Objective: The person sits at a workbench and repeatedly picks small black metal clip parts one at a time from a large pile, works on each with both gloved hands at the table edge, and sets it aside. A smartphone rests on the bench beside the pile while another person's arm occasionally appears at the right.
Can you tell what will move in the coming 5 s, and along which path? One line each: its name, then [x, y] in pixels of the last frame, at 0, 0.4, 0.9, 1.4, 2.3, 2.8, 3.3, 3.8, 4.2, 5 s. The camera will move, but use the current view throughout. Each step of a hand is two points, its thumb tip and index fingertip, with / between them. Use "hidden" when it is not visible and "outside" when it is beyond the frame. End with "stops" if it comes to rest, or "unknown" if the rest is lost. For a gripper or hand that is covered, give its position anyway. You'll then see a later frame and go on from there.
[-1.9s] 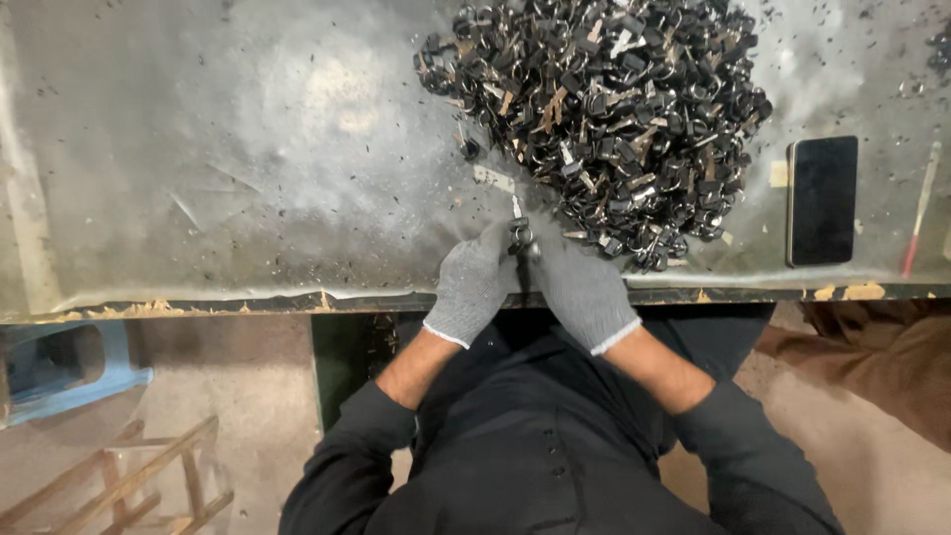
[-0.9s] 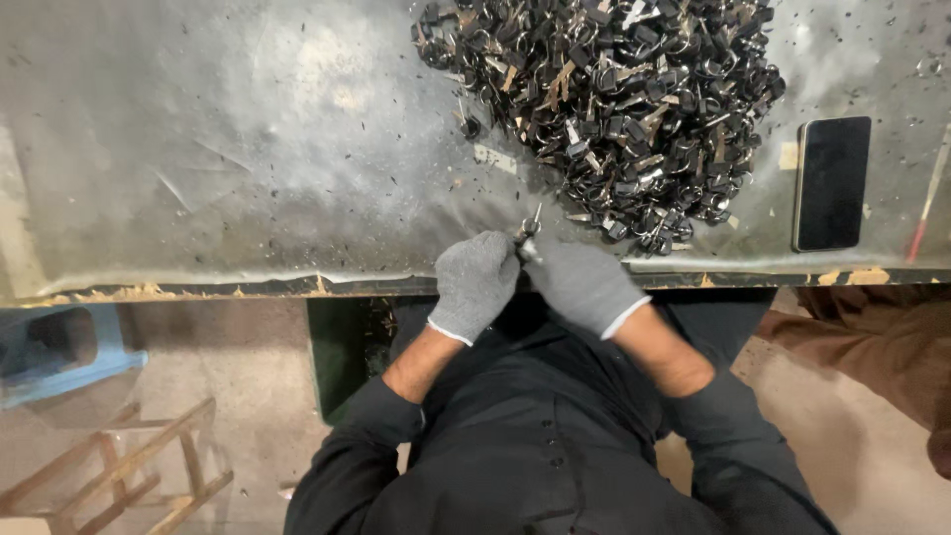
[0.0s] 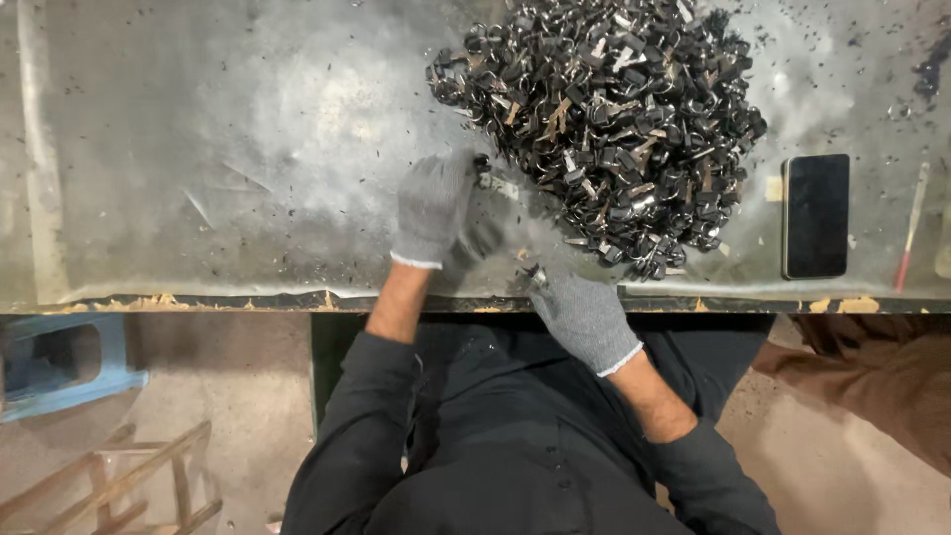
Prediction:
black-headed keys on a ring: [480, 162] [521, 241] [528, 250] [526, 251] [530, 248] [530, 263] [528, 260] [524, 246] [529, 247] [528, 255]
small metal hand tool: [536, 275] [549, 268] [535, 262] [549, 257] [542, 271] [539, 278] [535, 267] [530, 285] [541, 257] [534, 269]
left hand: [487, 159]/[482, 143] [516, 265]/[506, 231] [511, 267]/[513, 256] [504, 282]/[513, 255] [503, 275]/[521, 247] [517, 275]/[508, 268] [519, 275]/[513, 275] [538, 254]/[534, 236] [518, 268]/[515, 254] [514, 278]/[510, 264]
right hand: [530, 290]/[539, 256] [542, 278]/[559, 262] [546, 271]/[552, 255] [539, 275]/[545, 252] [537, 275]/[544, 259] [558, 292]/[561, 278] [538, 272]/[556, 249] [530, 295]/[540, 278] [526, 272]/[541, 258] [536, 282]/[548, 272]

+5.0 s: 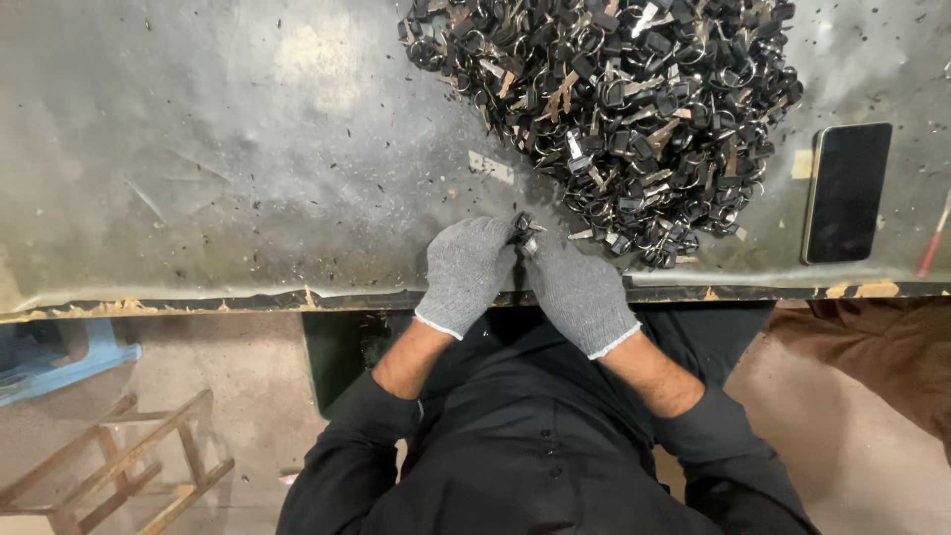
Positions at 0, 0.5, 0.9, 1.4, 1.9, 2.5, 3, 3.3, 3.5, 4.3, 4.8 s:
black-headed keys on a ring: [523, 227] [525, 223] [527, 223] [519, 223] [521, 216] [521, 210] [521, 235] [521, 237] [515, 230] [515, 231] [497, 240]
small metal hand tool: [530, 247] [533, 237] [534, 239] [529, 239] [529, 228] [524, 233] [541, 243] [530, 261] [552, 223] [535, 242] [539, 241]
left hand: [509, 255]/[504, 240] [507, 246]/[506, 232] [511, 243]/[512, 227] [507, 243]/[508, 232] [510, 247]/[510, 229] [501, 247]/[516, 222] [511, 247]/[502, 243] [510, 250]/[498, 254] [511, 250]/[498, 252] [511, 256]/[503, 258] [491, 262]/[475, 257]
right hand: [532, 260]/[545, 249] [552, 252]/[555, 236] [539, 253]/[548, 218] [543, 245]/[554, 227] [536, 245]/[549, 226] [533, 249]/[539, 241] [553, 266]/[558, 240] [550, 269]/[552, 256] [556, 247]/[565, 236] [549, 255]/[550, 245] [539, 263]/[546, 224]

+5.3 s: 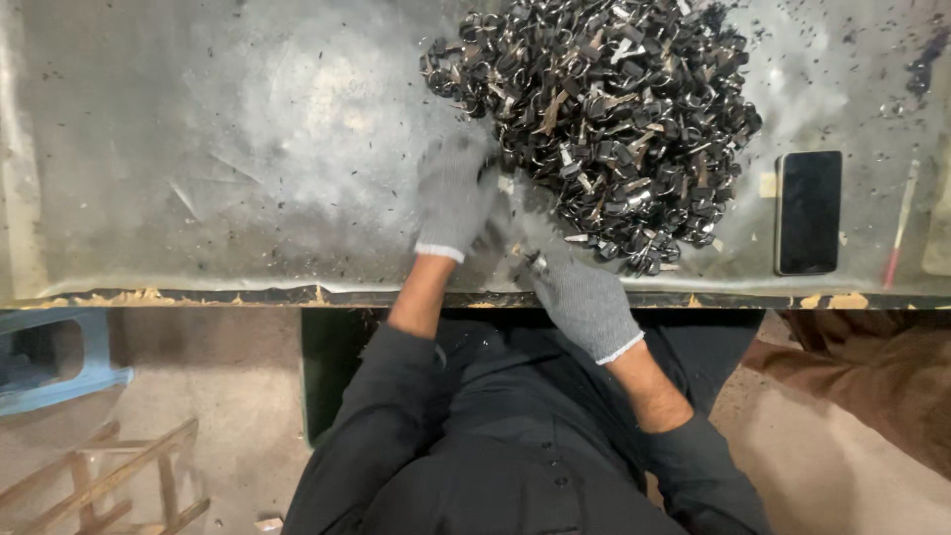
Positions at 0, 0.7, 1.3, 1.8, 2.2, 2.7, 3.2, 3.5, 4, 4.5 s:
black-headed keys on a ring: [492, 160] [527, 245] [524, 240] [523, 239] [522, 242] [521, 253] [520, 246] [512, 244] stops
small metal hand tool: [536, 262] [514, 283] [540, 242] [528, 257] [526, 259] [526, 264] [534, 264] [548, 250] [529, 263] [525, 252]
left hand: [492, 174]/[494, 143] [518, 251]/[521, 232] [510, 265]/[497, 222] [506, 264]/[504, 252] stops
right hand: [538, 278]/[552, 247] [524, 290]/[539, 278] [531, 260]/[550, 242] [530, 273]/[541, 260] [547, 270]/[547, 261] [547, 276]/[549, 261] [526, 278]/[537, 249] [538, 269]/[559, 249] [542, 272]/[546, 263] [527, 265]/[533, 254]

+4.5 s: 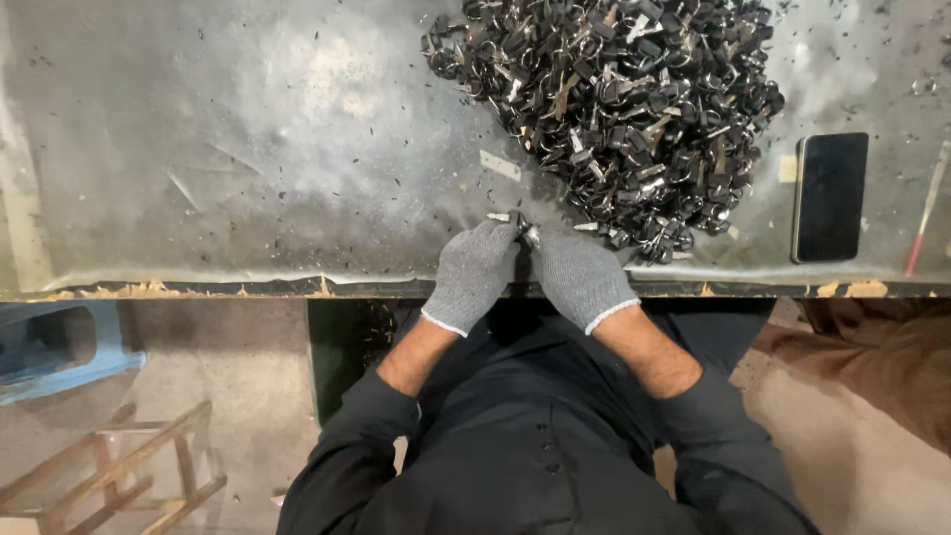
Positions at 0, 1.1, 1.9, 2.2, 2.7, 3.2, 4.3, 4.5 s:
black-headed keys on a ring: [517, 223] [529, 233] [539, 234] [537, 227] [523, 232] stops
small metal hand tool: [532, 238] [540, 256] [539, 248] [546, 264] [545, 260] [535, 249] [540, 245] [531, 246]
left hand: [513, 249]/[512, 235] [512, 251]/[503, 251] [514, 258]/[513, 249] [537, 244]/[527, 203] [520, 252]/[518, 200] [508, 252]/[511, 235] [513, 243]/[503, 217] [510, 251]/[520, 228]
right hand: [535, 251]/[541, 240] [551, 268]/[563, 255] [548, 253]/[561, 245] [553, 284]/[558, 253] [543, 277]/[561, 235] [539, 264]/[550, 234] [553, 254]/[561, 236] [547, 259]/[550, 252]

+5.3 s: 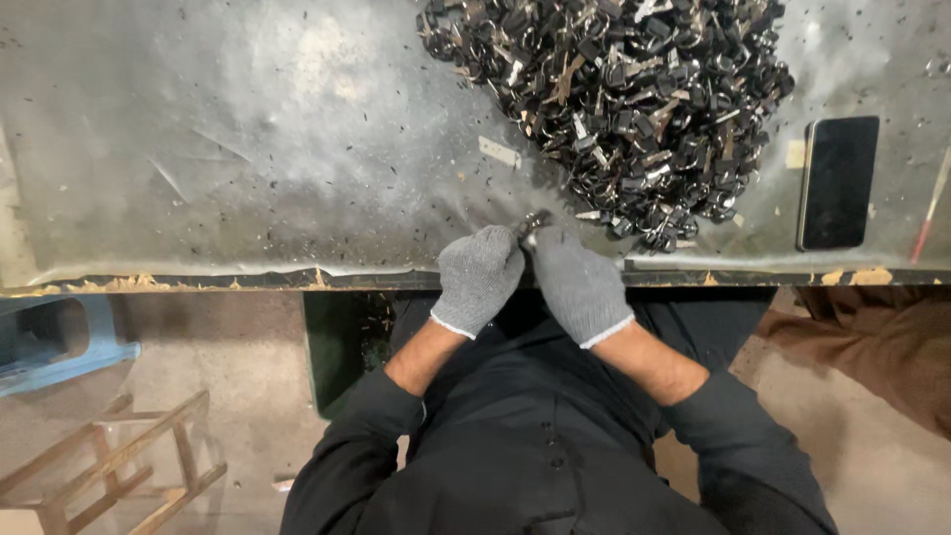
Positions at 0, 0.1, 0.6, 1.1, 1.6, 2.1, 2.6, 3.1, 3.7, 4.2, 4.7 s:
black-headed keys on a ring: hidden hidden hidden [499, 113] [533, 211] [529, 209] [536, 215] [528, 210] [519, 221] [534, 226] [524, 225]
small metal hand tool: [532, 241] [531, 242] [539, 241] [534, 239] [527, 261] [546, 236] [555, 228] [530, 242] [545, 245] [543, 237] [517, 259]
left hand: [513, 247]/[509, 245] [511, 250]/[508, 250] [435, 240]/[432, 233] [505, 119]/[502, 88] [546, 225]/[529, 211] [522, 233]/[516, 203] [509, 238]/[518, 221] [509, 233]/[519, 203] [519, 242]/[512, 231] [520, 248]/[515, 237] [515, 217]/[533, 185]
right hand: [548, 248]/[557, 244] [531, 252]/[542, 242] [538, 251]/[550, 211] [533, 256]/[545, 236] [534, 287]/[544, 269] [541, 253]/[550, 220] [544, 249]/[552, 213] [551, 251]/[552, 235] [553, 260]/[553, 233] [543, 245]/[556, 222] [522, 280]/[534, 257]

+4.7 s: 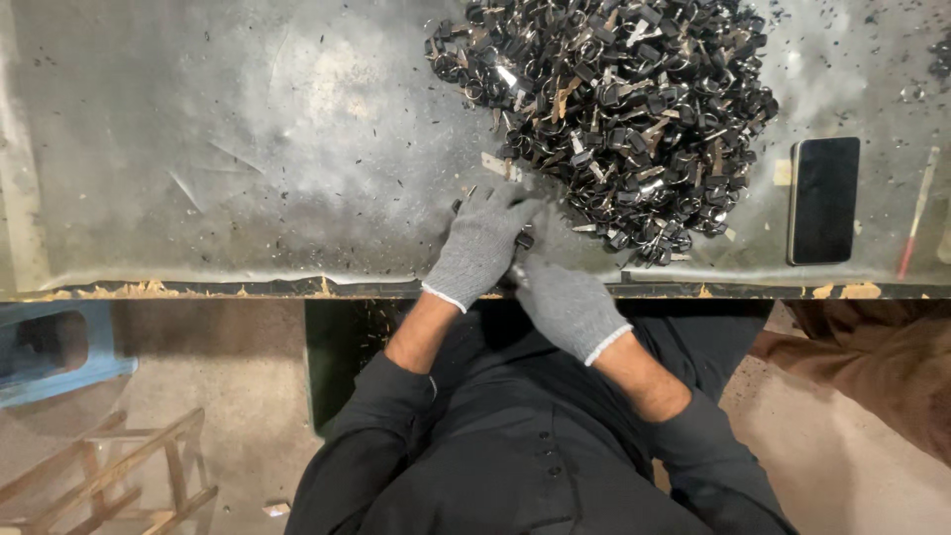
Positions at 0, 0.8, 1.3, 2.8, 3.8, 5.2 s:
black-headed keys on a ring: [525, 239] [530, 221] [520, 216] [529, 240] hidden hidden
black-headed keys on a ring: [461, 204] [476, 199] [476, 199] [476, 199] [534, 229] [531, 226]
small metal hand tool: [517, 273] [528, 233] [538, 240] [530, 256] [541, 253] [536, 245]
left hand: [515, 232]/[533, 201] [513, 239]/[518, 206] [519, 237]/[512, 211] [513, 263]/[508, 257] [515, 228]/[520, 213] [512, 249]/[510, 233]
right hand: [522, 294]/[534, 272] [548, 246]/[554, 244] [538, 250]/[548, 218] [549, 264]/[555, 250] [536, 268]/[552, 235] [528, 260]/[545, 229]

